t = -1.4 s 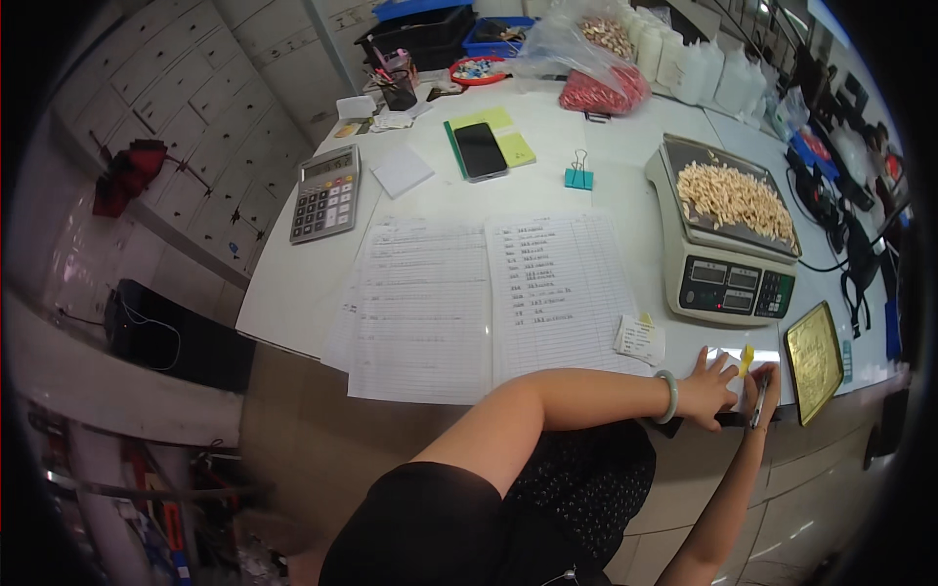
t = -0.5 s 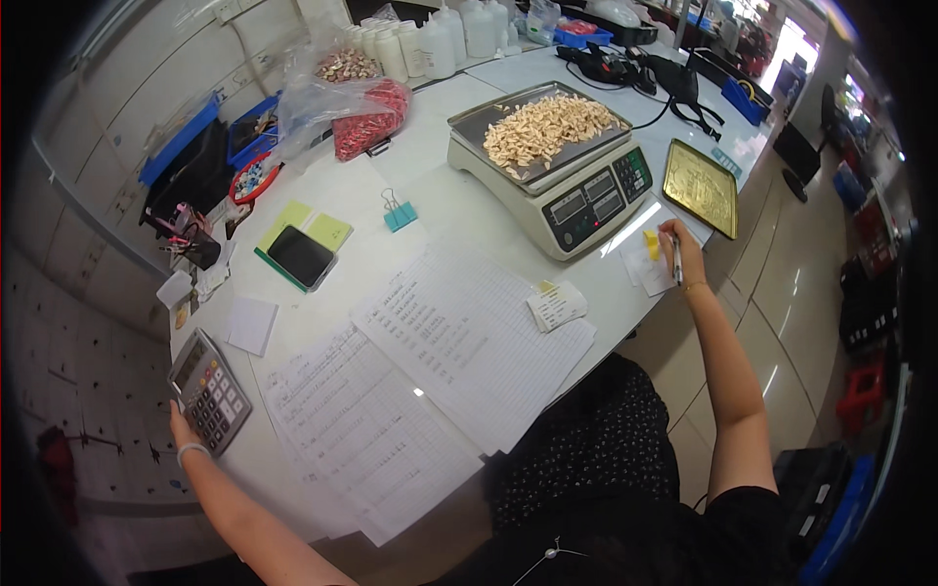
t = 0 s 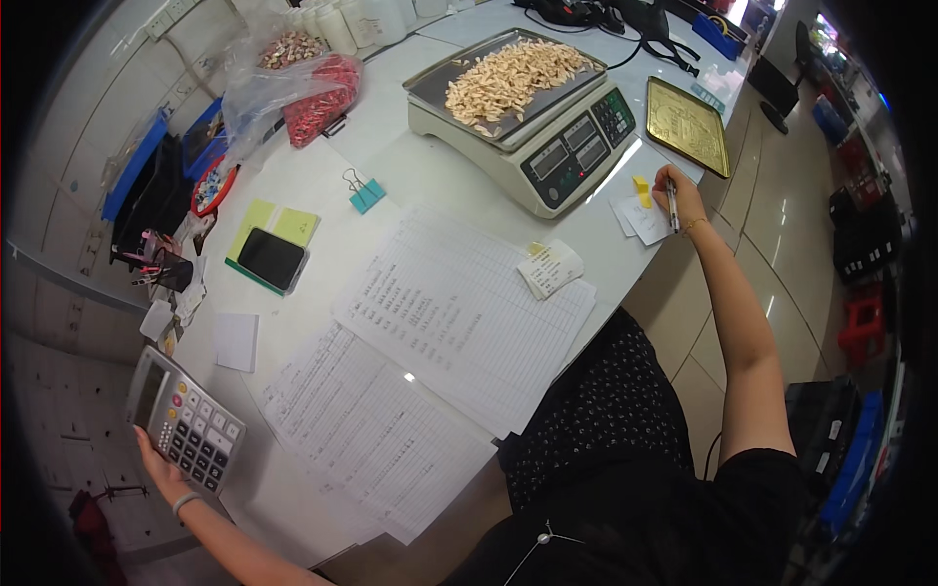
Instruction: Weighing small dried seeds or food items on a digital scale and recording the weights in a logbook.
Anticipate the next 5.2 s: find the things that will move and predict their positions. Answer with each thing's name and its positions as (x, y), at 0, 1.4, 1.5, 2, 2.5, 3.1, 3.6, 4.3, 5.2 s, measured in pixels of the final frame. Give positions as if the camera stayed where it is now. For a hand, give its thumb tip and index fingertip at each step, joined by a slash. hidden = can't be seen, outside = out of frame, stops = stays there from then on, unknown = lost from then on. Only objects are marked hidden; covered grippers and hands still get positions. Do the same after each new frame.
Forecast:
silver desktop calculator: (186, 420) (398, 288) stops
clear pen with grey grip: (673, 205) (481, 274) (474, 273) (486, 375) (542, 304) (490, 330) (486, 391) (433, 363) (525, 236)
white note with yellow tape: (643, 215) (438, 358) (432, 361) (437, 360) (433, 362) (424, 353) (404, 340) (360, 350) (417, 383)
left hand: (138, 429)/(149, 418) (403, 405)/(389, 370) (396, 405)/(379, 371) (387, 405)/(371, 373) (385, 408)/(368, 376) (390, 413)/(362, 371) (358, 403)/(380, 395) (342, 406)/(360, 392) (323, 408)/(369, 385)
right hand: (656, 196)/(659, 184) (447, 252)/(430, 240) (445, 249)/(429, 237) (439, 341)/(438, 327) (501, 273)/(496, 260) (454, 291)/(446, 272) (451, 368)/(447, 362) (399, 335)/(397, 320) (477, 229)/(485, 215)

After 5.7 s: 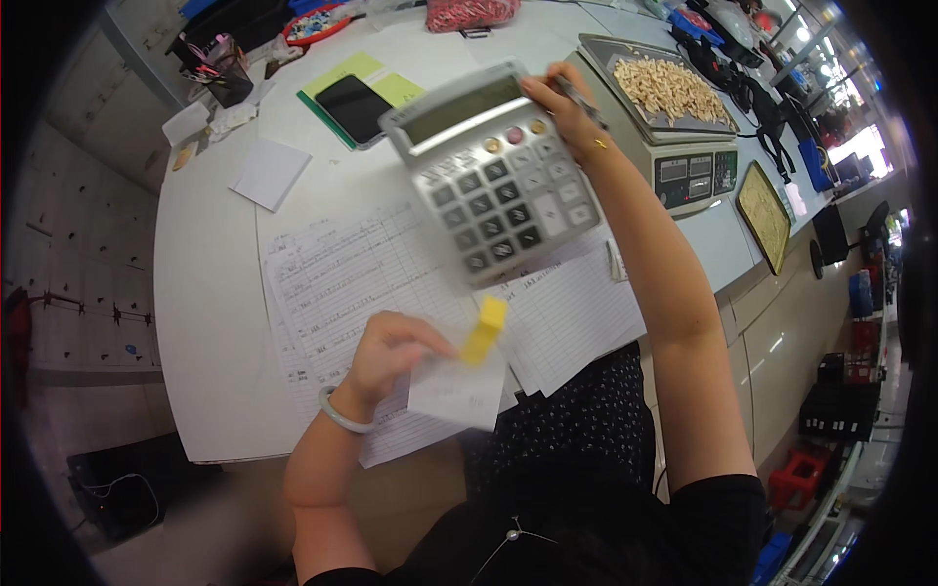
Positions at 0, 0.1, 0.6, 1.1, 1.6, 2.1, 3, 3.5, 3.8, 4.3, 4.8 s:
silver desktop calculator: (494, 174) (431, 174) (352, 212) stops
clear pen with grey grip: (580, 101) (523, 108) (452, 135) (636, 210) (617, 191) (609, 188) (591, 169) (593, 168) (596, 171) (586, 149) (350, 275)
white note with yellow tape: (457, 384) (459, 416) (463, 407) (465, 404) (462, 399) (463, 398) (467, 386) (467, 380) (476, 335) (474, 372) (461, 421)
left hand: (419, 359)/(446, 356) (428, 396)/(455, 389) (436, 394)/(466, 384) (439, 399)/(461, 390) (439, 394)/(461, 386) (438, 395)/(460, 387) (438, 387)/(467, 374) (433, 386)/(464, 368) (425, 348)/(458, 316) (446, 365)/(476, 338) (447, 402)/(485, 391)
right hand: (526, 84)/(542, 81) (472, 84)/(491, 81) (411, 122)/(429, 114) (595, 202)/(598, 213) (566, 193)/(583, 197) (560, 188)/(578, 198) (546, 179)/(566, 187) (549, 178)/(569, 185) (553, 179)/(574, 187) (545, 139)/(553, 156) (330, 271)/(316, 243)

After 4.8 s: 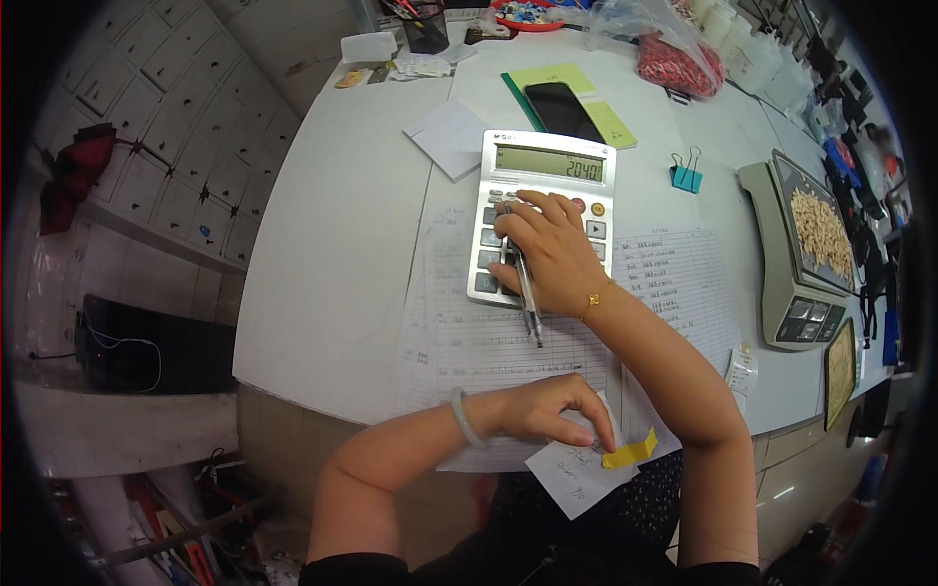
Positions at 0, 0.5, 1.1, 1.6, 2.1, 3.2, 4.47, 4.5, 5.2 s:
silver desktop calculator: (542, 217) (542, 217) (542, 217) (541, 216) (369, 187) stops
clear pen with grey grip: (523, 286) (527, 287) (525, 291) (641, 176) (420, 176) (737, 487) (841, 316) (838, 309) (833, 413)
white note with yellow tape: (580, 469) (585, 472) (580, 470) (622, 428) (571, 446) (587, 457) (591, 212) stops
white note with yellow tape: hidden hidden hidden hidden hidden (669, 426) (780, 296) (781, 294) (801, 373)
steel weighing pan: (813, 226) (813, 226) (813, 226) (813, 226) (813, 226) (813, 226) (807, 244) (803, 241) (818, 341)
pile of pale dried seeds: (821, 233) (821, 233) (821, 233) (821, 233) (821, 233) (821, 233) (795, 232) (791, 230) (785, 353)
left hand: (584, 451)/(607, 449) (587, 455)/(608, 454) (582, 456)/(605, 453) (581, 421)/(631, 394) (546, 447)/(620, 394) (654, 399)/(685, 404) (789, 264)/(782, 242) (791, 256)/(782, 234) (810, 343)/(799, 329)
right hand: (503, 271)/(503, 238) (505, 286)/(516, 244) (507, 266)/(514, 230) (599, 159)/(619, 156) (412, 169)/(452, 156) (699, 499)/(717, 470) (845, 295)/(844, 288) (842, 287)/(839, 279) (835, 387)/(824, 386)

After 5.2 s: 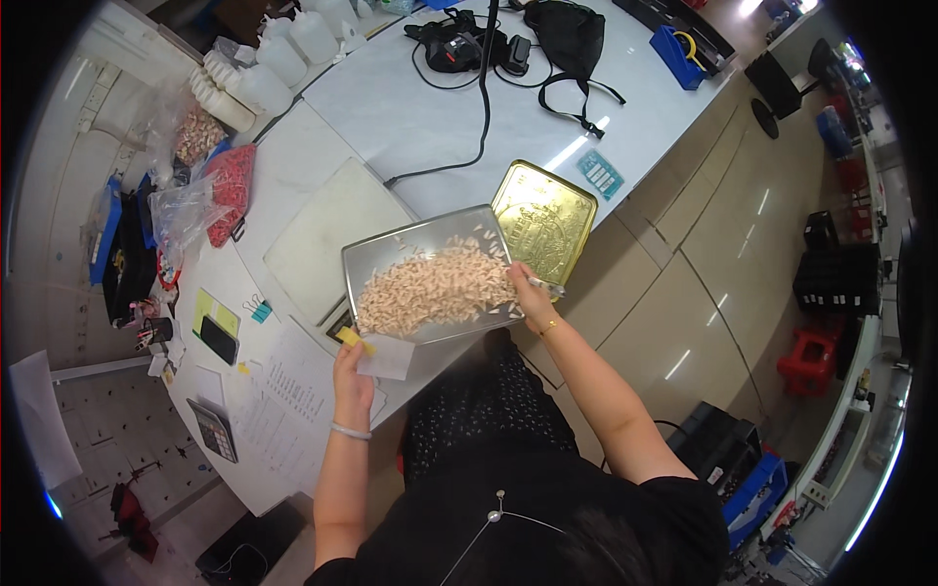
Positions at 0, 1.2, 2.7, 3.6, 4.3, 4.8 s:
clear pen with grey grip: (539, 283) (662, 293) (635, 263) (445, 140) (405, 395) (383, 389)
white note with yellow tape: (384, 356) (496, 289) (481, 305) hidden (460, 300) (460, 300)
steel weighing pan: (429, 275) (602, 247) (588, 180) (356, 217) (332, 254) (332, 254)
pile of pale dried seeds: (435, 289) (539, 231) (526, 234) stops
gold metal tray: (544, 223) (527, 224) (532, 227) (525, 244) (528, 235) (528, 235)
left hand: (359, 346)/(359, 331) (479, 270)/(486, 262) (482, 273)/(473, 285) (486, 281)/(485, 274) (473, 414)/(482, 410) (435, 433)/(441, 429)
right hand: (507, 271)/(500, 275) (640, 273)/(643, 270) (656, 236)/(659, 202) (414, 176)/(408, 161) (392, 384)/(389, 369) (377, 390)/(377, 372)

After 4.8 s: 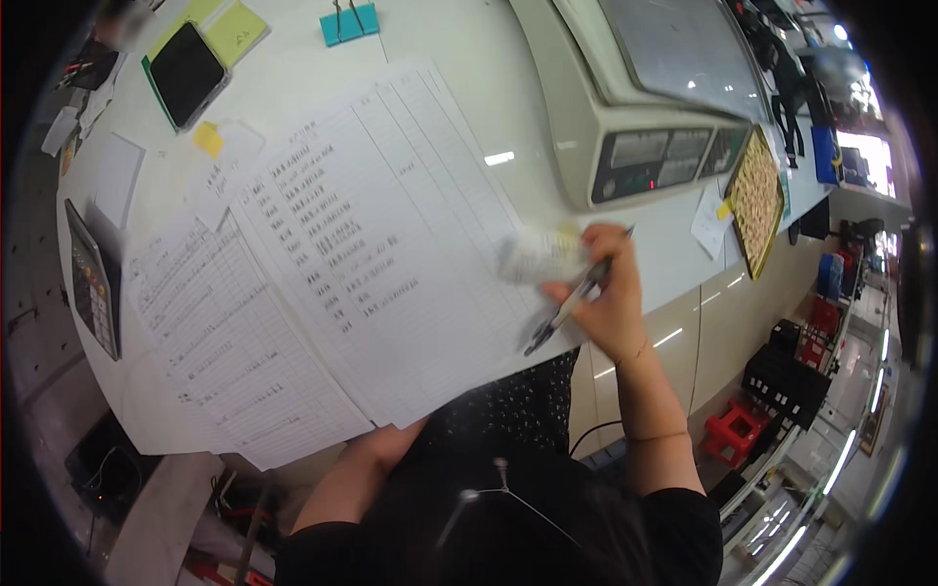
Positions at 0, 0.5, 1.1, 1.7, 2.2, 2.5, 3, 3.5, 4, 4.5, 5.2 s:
clear pen with grey grip: (576, 296) (543, 504) (576, 511) (598, 519) (607, 499) (580, 487) (609, 496) (609, 502) (613, 490) (613, 504) (562, 528)
stack of small printed labels: (542, 255) (500, 508) (516, 506) (525, 520) (536, 501) (517, 477) (528, 496) (512, 467) (534, 472) (534, 497) (492, 461)
left hand: (467, 375)/(474, 370) (462, 533)/(480, 497) (486, 502)/(514, 449) (499, 499)/(527, 456) (514, 499)/(535, 447) (483, 449)/(519, 425) (499, 479)/(527, 433) (481, 451)/(512, 424) (496, 458)/(519, 432) (500, 482)/(525, 453) (440, 435)/(458, 400)
right hand: (545, 294)/(592, 260) (508, 506)/(548, 470) (557, 491)/(574, 498) (556, 512)/(604, 510) (566, 475)/(614, 476) (555, 477)/(568, 480) (564, 474)/(610, 472) (571, 496)/(615, 488) (574, 466)/(611, 463) (559, 501)/(609, 472) (546, 506)/(549, 505)

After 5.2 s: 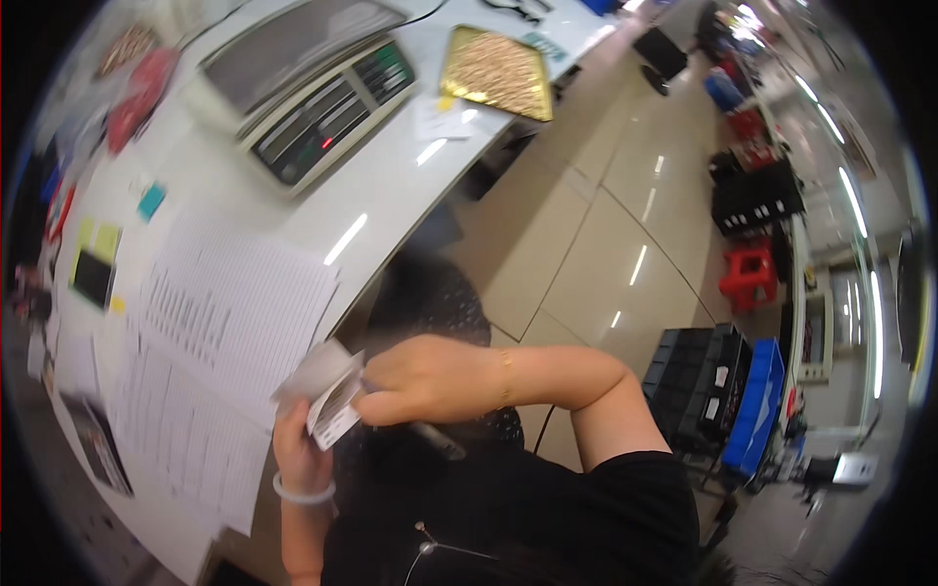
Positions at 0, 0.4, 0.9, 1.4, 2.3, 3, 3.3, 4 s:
clear pen with grey grip: (435, 438) (428, 410) (431, 374) (428, 369) (438, 397) (450, 378) (421, 382) (451, 376)
stack of small printed labels: (328, 397) (339, 389) (356, 383) (369, 389) (357, 389) (363, 397) (357, 385) (364, 400)
left hand: (296, 400)/(305, 371) (313, 396)/(325, 368) (329, 387)/(351, 368) (342, 392)/(363, 370) (316, 375)/(349, 363) (352, 419)/(366, 367) (327, 380)/(355, 366) (354, 419)/(367, 370)
right hand: (386, 415)/(384, 410) (390, 386)/(386, 370) (394, 399)/(412, 353) (393, 364)/(403, 347) (402, 392)/(390, 387) (399, 393)/(426, 351) (396, 377)/(392, 373) (403, 397)/(427, 356)

